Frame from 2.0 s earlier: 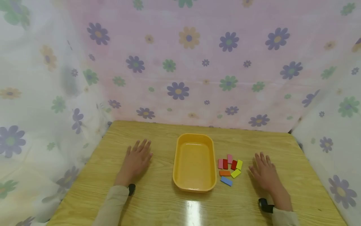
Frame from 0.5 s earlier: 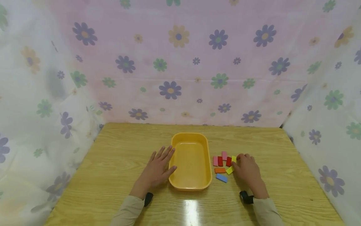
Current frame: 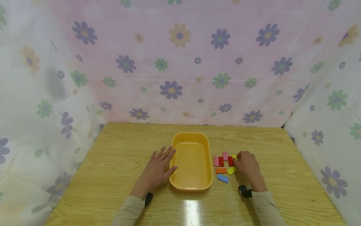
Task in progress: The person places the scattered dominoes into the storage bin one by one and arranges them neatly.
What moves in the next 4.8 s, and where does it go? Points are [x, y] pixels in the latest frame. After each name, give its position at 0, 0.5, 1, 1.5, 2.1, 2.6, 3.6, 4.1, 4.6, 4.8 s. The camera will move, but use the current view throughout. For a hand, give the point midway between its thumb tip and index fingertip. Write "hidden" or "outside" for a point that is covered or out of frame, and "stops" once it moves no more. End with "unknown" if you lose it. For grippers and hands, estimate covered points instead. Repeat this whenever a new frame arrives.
yellow domino: [235, 158] [235, 158] [238, 159] [238, 159] [239, 159] [239, 159] [237, 160] [233, 159] [227, 158] [225, 159]
right hand: [233, 160] [233, 159] [234, 161] [235, 161] [236, 161] [236, 160] [234, 160] [231, 158] [228, 156] [225, 157]

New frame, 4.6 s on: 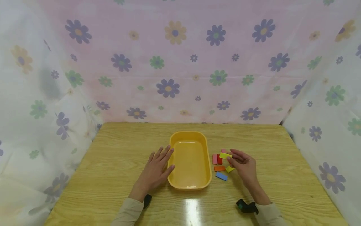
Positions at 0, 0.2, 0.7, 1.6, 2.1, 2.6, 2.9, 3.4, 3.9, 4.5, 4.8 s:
yellow domino: [225, 156] [222, 156] [214, 156] [204, 153] [196, 145] [189, 138] [184, 138] [179, 140] [180, 145] stops
right hand: [226, 154] [223, 155] [215, 154] [206, 151] [198, 144] [190, 136] [186, 134] [179, 137] [179, 142] stops

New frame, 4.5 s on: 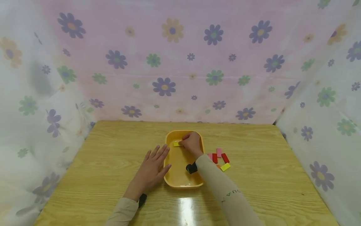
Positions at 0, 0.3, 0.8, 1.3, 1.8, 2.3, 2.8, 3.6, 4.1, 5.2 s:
right hand: [177, 142] [178, 142] [178, 142] [179, 142] [179, 141] [187, 140] [203, 147] [222, 156] [227, 157] [220, 160]

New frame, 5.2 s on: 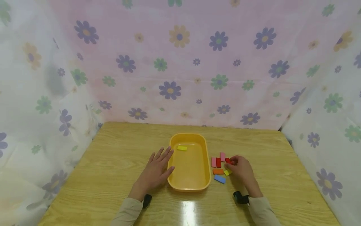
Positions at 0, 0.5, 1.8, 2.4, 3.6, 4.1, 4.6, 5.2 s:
red domino: [229, 161] [228, 160] [228, 157] [222, 157] [211, 155] [208, 155] [201, 151] [190, 144]
right hand: [224, 163] [224, 163] [223, 157] [219, 156] [212, 154] [210, 153] [203, 149] [191, 141]

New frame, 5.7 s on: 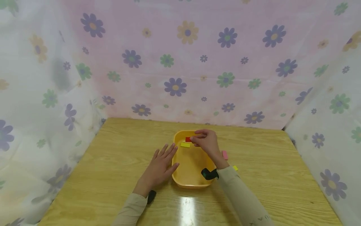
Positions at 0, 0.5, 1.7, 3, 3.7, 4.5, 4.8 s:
red domino: [189, 139] [188, 152] [185, 149] stops
right hand: [189, 136] [186, 147] [185, 147] [185, 147] [192, 142] [209, 141] [217, 146]

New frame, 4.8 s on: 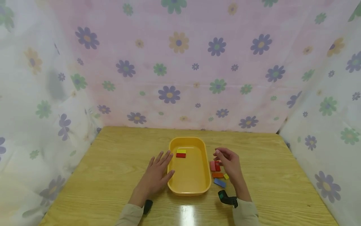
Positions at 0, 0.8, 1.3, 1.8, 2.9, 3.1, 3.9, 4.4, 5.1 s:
yellow domino: [226, 176] [226, 176] [226, 176] [226, 176] [228, 173] [228, 173] [231, 177] [233, 183] [229, 179]
right hand: [212, 151] [219, 161] [222, 167] [224, 171] [224, 176] [224, 176] [227, 180] [226, 185] [223, 179]

